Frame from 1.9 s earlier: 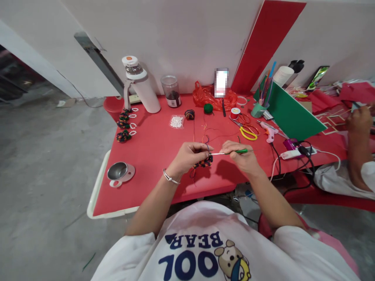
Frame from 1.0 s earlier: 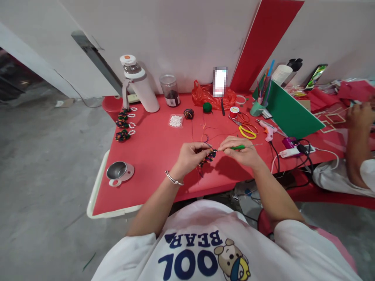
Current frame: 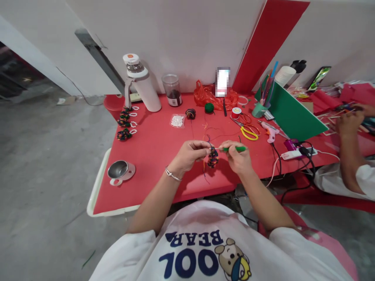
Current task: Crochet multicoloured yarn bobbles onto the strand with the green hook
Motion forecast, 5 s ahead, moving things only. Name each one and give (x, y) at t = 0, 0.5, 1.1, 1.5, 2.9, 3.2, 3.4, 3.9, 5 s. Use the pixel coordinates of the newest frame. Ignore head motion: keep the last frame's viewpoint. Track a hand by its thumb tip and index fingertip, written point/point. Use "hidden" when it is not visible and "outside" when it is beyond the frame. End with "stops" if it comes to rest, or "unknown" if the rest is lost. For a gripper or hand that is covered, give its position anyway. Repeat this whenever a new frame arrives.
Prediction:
green-handled crochet hook: (235, 149) (227, 164) (233, 160) (241, 158) (242, 153) (233, 157) (230, 163) (241, 148) (240, 150)
multicoloured crocheted bobble strand: (213, 158) (210, 153) (205, 159) (203, 160) (207, 162) (217, 158) (216, 159) (214, 158) (212, 163)
left hand: (213, 152)/(212, 149) (214, 148)/(211, 141) (211, 151)/(210, 144) (210, 153)/(210, 145) (214, 156)/(214, 149) (220, 153)/(216, 140) (221, 152)/(217, 141) (218, 155)/(218, 151) (216, 156)/(216, 151)
right hand: (228, 148)/(220, 149) (215, 158)/(212, 151) (219, 162)/(217, 155) (226, 162)/(222, 157) (231, 157)/(225, 156) (222, 155)/(218, 152) (220, 156)/(218, 152) (231, 152)/(225, 153) (229, 151)/(225, 154)

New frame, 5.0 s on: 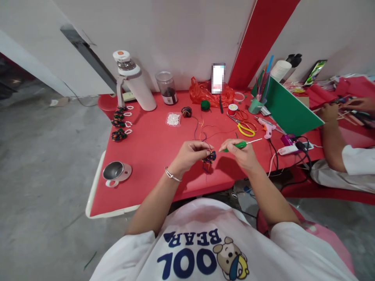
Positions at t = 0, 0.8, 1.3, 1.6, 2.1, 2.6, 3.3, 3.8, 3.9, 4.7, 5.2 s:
green-handled crochet hook: (236, 147) (229, 160) (236, 155) (236, 149) (231, 157) (240, 150) (230, 152) (234, 149) (233, 145) (231, 156) (228, 149)
multicoloured crocheted bobble strand: (209, 160) (213, 160) (204, 159) (205, 159) (212, 156) (204, 159) (215, 160) (216, 159) (213, 162) (207, 156) (211, 161)
right hand: (226, 148)/(221, 151) (218, 156)/(215, 151) (222, 160)/(218, 154) (226, 151)/(220, 149) (219, 154)/(216, 149) (225, 157)/(222, 153) (225, 151)/(219, 147) (226, 149)/(219, 146) (229, 144)/(220, 145) (215, 159)/(212, 154) (227, 145)/(220, 146)

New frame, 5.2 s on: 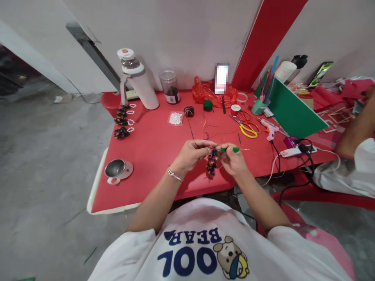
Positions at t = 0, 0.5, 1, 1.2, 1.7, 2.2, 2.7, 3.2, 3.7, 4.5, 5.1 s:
green-handled crochet hook: (230, 150) (226, 164) (239, 156) (242, 151) (227, 161) (239, 151) (239, 146) (232, 150) (223, 159) (232, 143) (226, 163)
multicoloured crocheted bobble strand: (212, 162) (213, 158) (207, 159) (206, 161) (212, 153) (204, 160) (203, 163) (210, 156) stops
left hand: (214, 151)/(215, 145) (216, 149)/(216, 141) (209, 154)/(213, 149) (208, 155)/(213, 150) (214, 148)/(214, 139) (207, 153)/(211, 148) (210, 156)/(214, 152) (212, 150)/(213, 142) (213, 149)/(215, 141) (209, 151)/(211, 149) (213, 147)/(211, 145)
right hand: (229, 146)/(222, 147) (216, 158)/(215, 152) (225, 162)/(220, 155) (229, 156)/(223, 153) (215, 156)/(213, 150) (224, 156)/(221, 150) (232, 151)/(224, 151) (223, 148)/(218, 147) (212, 152)/(211, 148) (223, 145)/(218, 147) (213, 158)/(210, 155)

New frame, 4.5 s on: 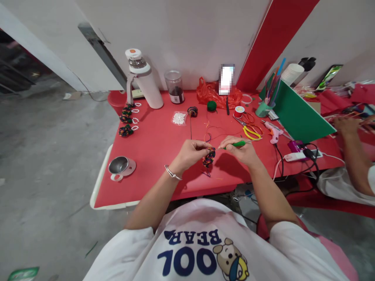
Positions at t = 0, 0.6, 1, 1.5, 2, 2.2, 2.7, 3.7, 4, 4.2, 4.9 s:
green-handled crochet hook: (236, 145) (228, 165) (232, 164) (228, 161) (230, 159) (237, 151) (238, 149) (224, 138) (204, 129) (196, 130) (195, 128)
multicoloured crocheted bobble strand: (209, 158) (211, 156) (209, 158) (212, 155) (213, 150) (213, 154) (213, 155) (215, 156) (208, 153) (202, 150) (201, 149)
left hand: (211, 152)/(214, 150) (216, 149)/(214, 146) (214, 151)/(214, 146) (217, 146)/(216, 144) (212, 147)/(213, 144) (215, 150)/(215, 148) (216, 150)/(215, 148) (215, 148)/(213, 146) (200, 139)/(198, 142) (194, 141)/(191, 143) (194, 140)/(192, 143)
right hand: (226, 147)/(220, 148) (215, 159)/(212, 156) (217, 162)/(214, 157) (215, 155)/(213, 149) (220, 154)/(216, 153) (227, 146)/(222, 150) (232, 143)/(226, 146) (216, 137)/(212, 142) (199, 144)/(199, 140) (197, 142)/(195, 142) (198, 140)/(195, 143)

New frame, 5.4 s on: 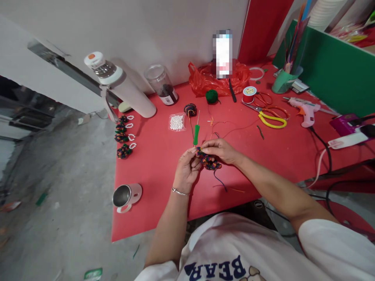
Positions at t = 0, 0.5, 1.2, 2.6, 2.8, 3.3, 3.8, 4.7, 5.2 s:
green-handled crochet hook: (196, 135) (198, 135) (199, 135) (202, 136) (219, 145) (220, 143) (217, 145) (217, 144) (232, 138)
multicoloured crocheted bobble strand: (209, 160) (209, 160) (209, 160) (211, 161) (212, 163) (209, 160) (210, 164) (210, 162) (218, 152)
left hand: (197, 150)/(195, 154) (198, 150)/(197, 154) (198, 150)/(197, 154) (201, 150)/(201, 154) (207, 154)/(206, 155) (202, 151)/(204, 156) (194, 149)/(197, 158) (207, 155)/(186, 133) (213, 149)/(187, 124)
right hand: (202, 151)/(200, 152) (202, 150)/(202, 153) (202, 150)/(202, 153) (202, 150)/(200, 149) (208, 150)/(208, 152) (207, 142)/(203, 142) (203, 148)/(202, 148) (206, 143)/(204, 142) (223, 135)/(216, 134)

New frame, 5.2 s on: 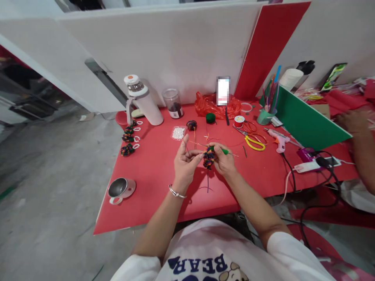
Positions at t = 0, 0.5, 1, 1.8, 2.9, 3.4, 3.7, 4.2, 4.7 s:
green-handled crochet hook: (220, 149) (241, 154) (246, 155) (243, 158) (246, 160) (240, 167) (233, 176) (228, 182) (227, 183)
multicoloured crocheted bobble strand: (209, 158) (214, 168) (215, 169) (206, 164) (210, 168) (209, 166) stops
left hand: (205, 154)/(189, 135) (214, 157)/(203, 133) (218, 161)/(204, 133) (209, 155)/(196, 132) (215, 159)/(201, 138) (211, 157)/(197, 136) (212, 154)/(199, 136) (214, 160)/(198, 135) (212, 161)/(202, 136)
right hand: (213, 145)/(209, 145) (234, 153)/(225, 152) (237, 154)/(228, 152) (228, 155)/(219, 154) (230, 160)/(222, 159) (225, 164)/(217, 160) (220, 171)/(212, 165) (216, 173)/(209, 169) (215, 175)/(210, 168)

